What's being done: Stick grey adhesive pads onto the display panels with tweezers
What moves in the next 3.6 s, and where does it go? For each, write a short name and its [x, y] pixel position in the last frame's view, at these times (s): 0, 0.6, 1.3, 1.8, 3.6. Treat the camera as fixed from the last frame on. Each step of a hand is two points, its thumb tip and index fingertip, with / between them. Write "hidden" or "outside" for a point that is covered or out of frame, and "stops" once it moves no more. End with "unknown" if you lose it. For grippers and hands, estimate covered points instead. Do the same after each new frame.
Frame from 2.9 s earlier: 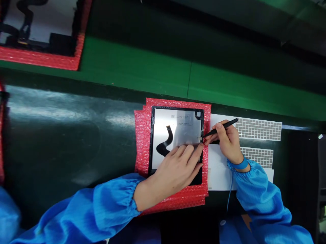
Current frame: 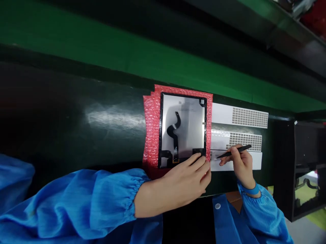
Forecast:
black tweezers: [234, 151] [181, 102] [182, 104] [183, 102] [260, 168]
left hand: [204, 187]/[208, 171] outside [156, 134]/[157, 128] [184, 162]/[187, 135] [281, 155]/[277, 143]
right hand: [232, 146]/[228, 151] [173, 95]/[177, 104] [174, 101]/[175, 107] [174, 98]/[178, 105] [258, 201]/[249, 201]

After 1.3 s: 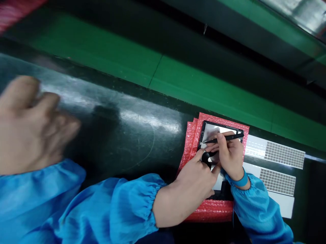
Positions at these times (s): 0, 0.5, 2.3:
black tweezers: [224, 138] [226, 137] [295, 221]
left hand: [202, 170]/[196, 158] [212, 195]/[216, 163] outside/[325, 199]
right hand: [217, 133]/[213, 137] [218, 131]/[216, 135] outside

